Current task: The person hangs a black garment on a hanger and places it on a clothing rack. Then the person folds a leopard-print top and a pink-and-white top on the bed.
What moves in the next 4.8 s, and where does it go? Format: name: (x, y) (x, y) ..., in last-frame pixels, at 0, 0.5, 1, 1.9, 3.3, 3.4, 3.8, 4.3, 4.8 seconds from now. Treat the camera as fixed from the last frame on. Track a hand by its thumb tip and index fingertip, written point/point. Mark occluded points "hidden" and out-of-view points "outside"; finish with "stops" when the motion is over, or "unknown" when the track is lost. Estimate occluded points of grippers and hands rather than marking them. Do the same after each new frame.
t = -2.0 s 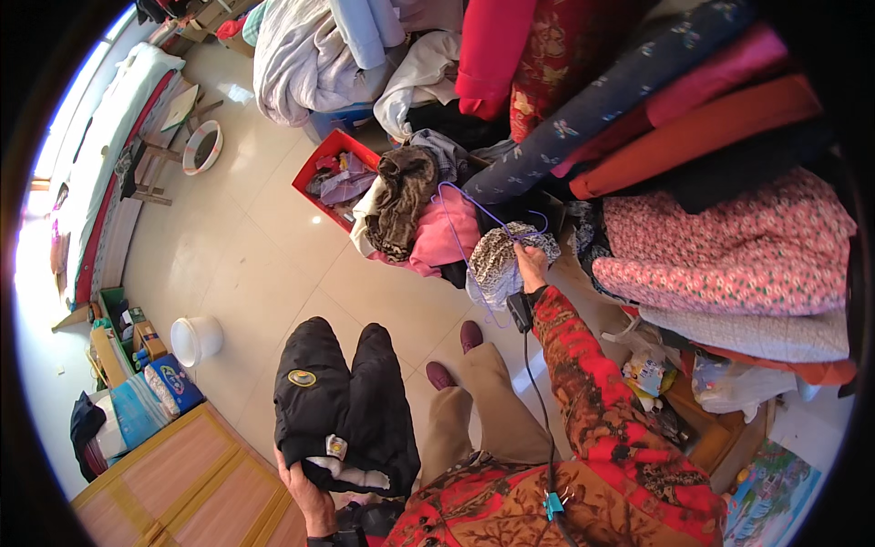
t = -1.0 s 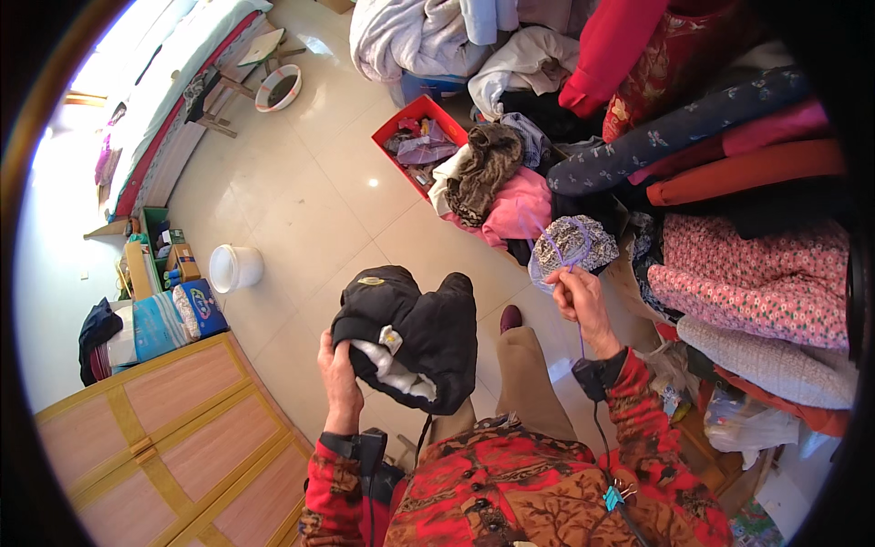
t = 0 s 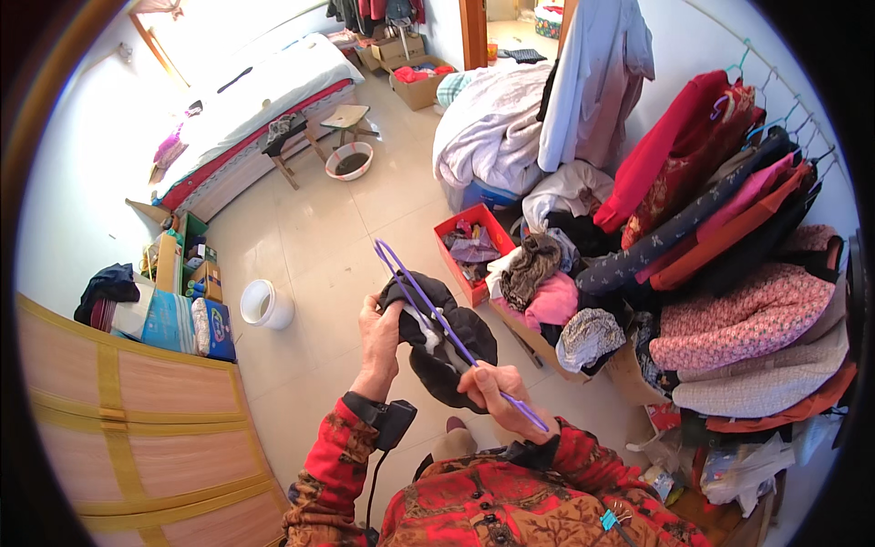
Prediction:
black padded pants: (446, 342) (442, 344) (431, 335) (439, 308) (491, 182) (486, 168) (500, 153) (520, 153) (526, 133)
purple hanger: (448, 332) (459, 336) (450, 331) (492, 278) (538, 139) (534, 133) (518, 108) (528, 108) (499, 75)
left hand: (399, 297)/(397, 295) (375, 290)/(379, 277) (376, 292)/(381, 277) (392, 297)/(379, 276) (438, 151)/(440, 154) (443, 137)/(445, 138) (498, 144)/(503, 120) (528, 131)/(534, 144) (507, 77)/(513, 90)
right hand: (474, 370)/(463, 390) (500, 364)/(511, 384) (480, 354)/(504, 365) (486, 282)/(487, 310) (533, 134)/(529, 158) (528, 128)/(523, 149) (509, 105)/(501, 124) (519, 100)/(532, 116) (547, 165)/(560, 169)

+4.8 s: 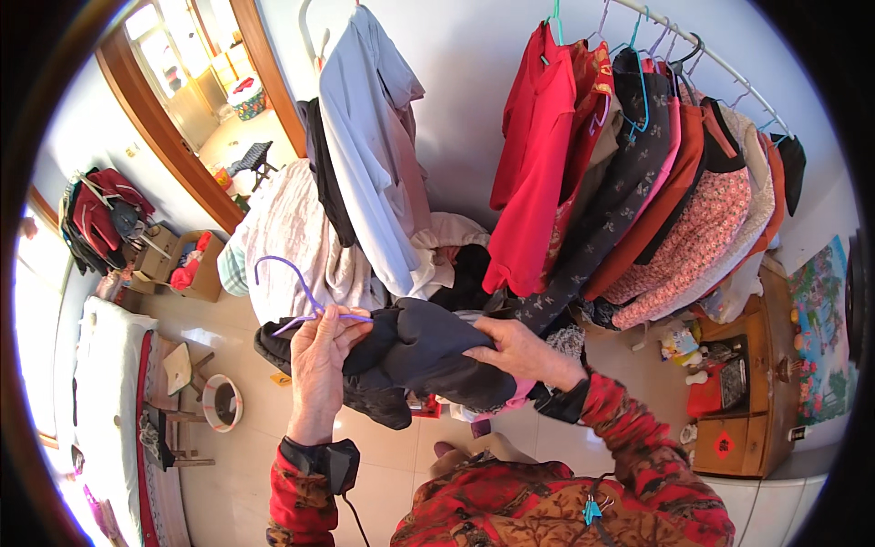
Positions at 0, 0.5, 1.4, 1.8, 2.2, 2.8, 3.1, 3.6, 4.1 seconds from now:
black padded pants: (417, 353) (392, 327) (422, 300) (469, 302) (459, 282) (507, 258) (504, 250) (485, 262) (484, 284)
purple hanger: (314, 312) (271, 273) (366, 218) (453, 187) (513, 168) (577, 112) (573, 106) (546, 130) (519, 149)
left hand: (327, 308)/(349, 313) (278, 265)/(296, 271) (377, 218)/(397, 227) (403, 234)/(418, 243) (339, 217)/(344, 210) (408, 145)/(404, 159) (412, 144)/(407, 154) (410, 151)/(401, 165) (394, 159)/(394, 186)
right hand: (466, 357)/(471, 339) (462, 330)/(486, 328) (504, 294)/(512, 257) (517, 255)/(510, 246) (568, 237)/(557, 241) (628, 209)/(618, 224) (619, 204)/(612, 219) (595, 209)/(593, 227) (580, 221)/(583, 224)

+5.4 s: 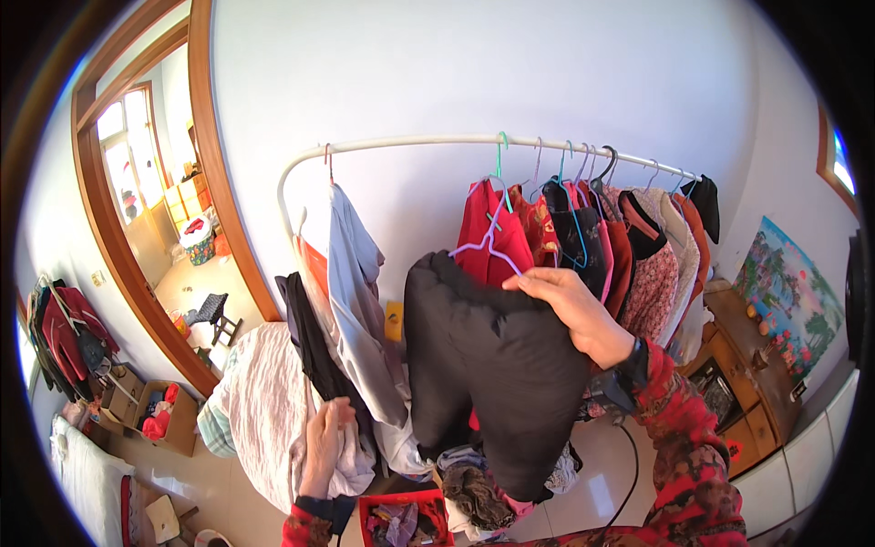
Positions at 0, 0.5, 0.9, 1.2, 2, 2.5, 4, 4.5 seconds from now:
black padded pants: (492, 362) (454, 297) (463, 394) stops
purple hanger: (488, 241) (456, 181) (460, 184) hidden hidden hidden hidden hidden
brown patterned garment: (474, 495) (474, 495) (474, 495) (474, 495) (474, 495) (474, 495) (505, 487) (481, 490)
left hand: (331, 402)/(347, 401) (358, 448)/(364, 447) (373, 484)/(378, 484) (386, 508)/(391, 508) outside outside outside outside
right hand: (522, 279)/(509, 289) (454, 211)/(455, 221) (489, 271)/(495, 251) (532, 374)/(530, 363) (534, 528)/(534, 533) (488, 510)/(500, 500) (550, 492)/(550, 489) (494, 519)/(501, 509)

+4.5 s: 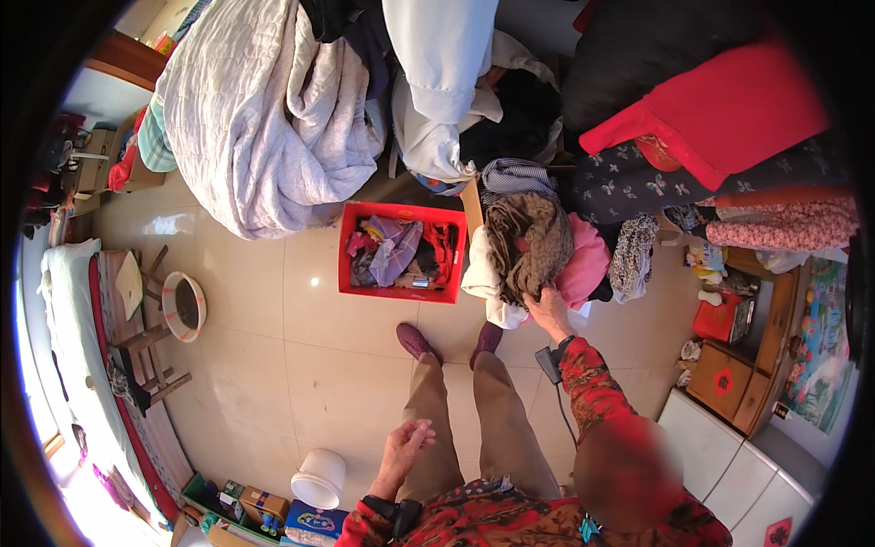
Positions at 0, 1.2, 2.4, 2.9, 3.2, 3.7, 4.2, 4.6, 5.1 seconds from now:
brown patterned garment: (526, 243) (538, 186) (574, 236) (559, 328) stops
pink-and-white top: (489, 280) (590, 253) (523, 364) stops
cardboard box of clothes: (536, 243) (536, 243) (536, 243) (538, 242) (538, 241) (539, 241) (541, 294) (532, 301) (540, 300)
left hand: (425, 425)/(430, 424) (413, 420)/(419, 421) (412, 417)/(417, 419) (405, 417)/(410, 420) (390, 421)/(395, 423) (398, 439)/(400, 440) (427, 443)/(430, 444) (441, 438)/(443, 437) (434, 455)/(436, 454)
right hand: (524, 294)/(537, 281) (670, 254)/(657, 244) (533, 299)/(550, 290) (480, 278)/(492, 265) (472, 263)/(484, 259) (480, 288)/(482, 293) (539, 385)/(540, 375) (547, 395)/(549, 387) (532, 402)/(537, 387)

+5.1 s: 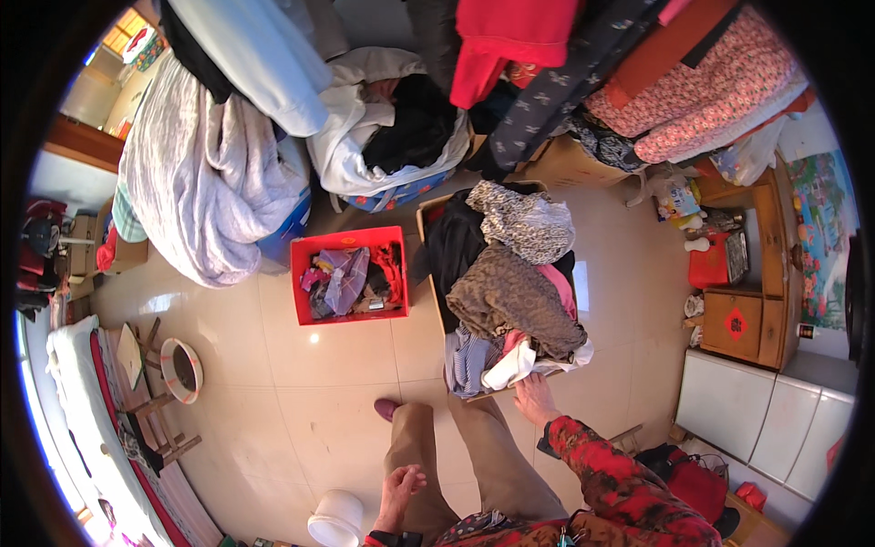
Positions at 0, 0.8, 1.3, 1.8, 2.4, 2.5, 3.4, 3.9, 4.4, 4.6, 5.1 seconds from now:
pink-and-white top: (513, 362) (513, 362) (513, 362) (413, 398) (323, 422) (319, 423) (286, 425) stops
black-and-white leopard-print top: (526, 223) (526, 223) (526, 223) (526, 223) (526, 223) (526, 223) (526, 223) (526, 223) (338, 410) (338, 420) (338, 420)
cardboard box of clothes: (499, 290) (499, 326) (458, 383) (389, 399) (321, 405) (315, 410) (315, 408) (314, 411) (314, 411) (314, 411) (324, 408)
left hand: (413, 468)/(418, 468) (362, 523)/(372, 521) (326, 523)/(337, 521) outside outside outside (246, 521)/(253, 520) (251, 439)/(254, 435) (279, 444)/(279, 435) (256, 428)/(252, 426) (274, 431)/(275, 433)
right hand: (516, 398)/(517, 379) (476, 384)/(488, 380) (426, 409)/(436, 403) (370, 413)/(377, 407) (322, 432)/(327, 427) (318, 437)/(320, 425) (310, 458)/(326, 446) (363, 434)/(387, 434) (342, 413)/(353, 409) (380, 424)/(392, 424) (391, 418)/(380, 415)

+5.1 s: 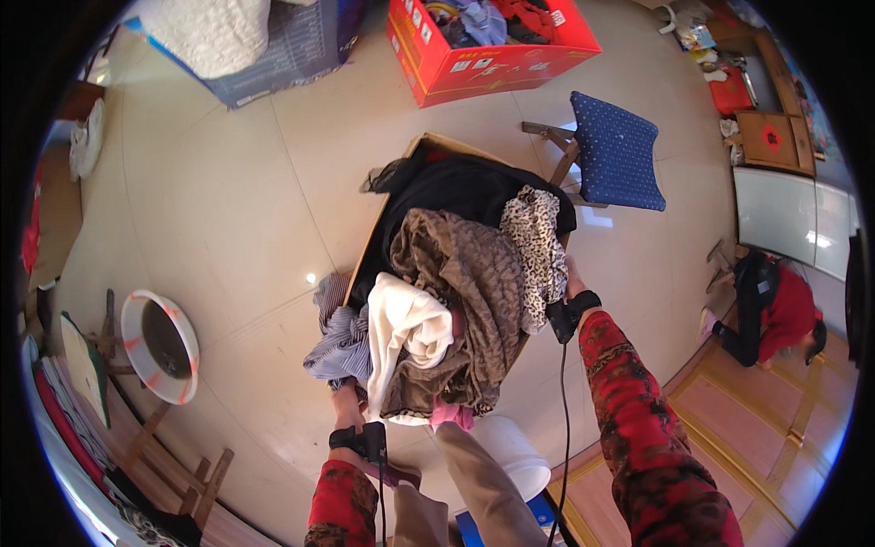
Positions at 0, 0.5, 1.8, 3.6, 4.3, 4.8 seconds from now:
cardboard box of clothes: (448, 280) (449, 278) (450, 271) (430, 295) stops
gray rag: (134, 520) (134, 520) (134, 520) (134, 520) (142, 516) (212, 507)
left hand: (355, 376)/(355, 380) (360, 377)/(368, 385) (391, 379)/(399, 383) (242, 507)/(234, 510) (152, 512)/(135, 507) (216, 516)/(220, 496)
right hand: (563, 253)/(538, 258) (580, 184)/(584, 177) (563, 169)/(562, 165) (556, 385)/(557, 387) (379, 485)/(388, 485) (337, 505)/(346, 506)

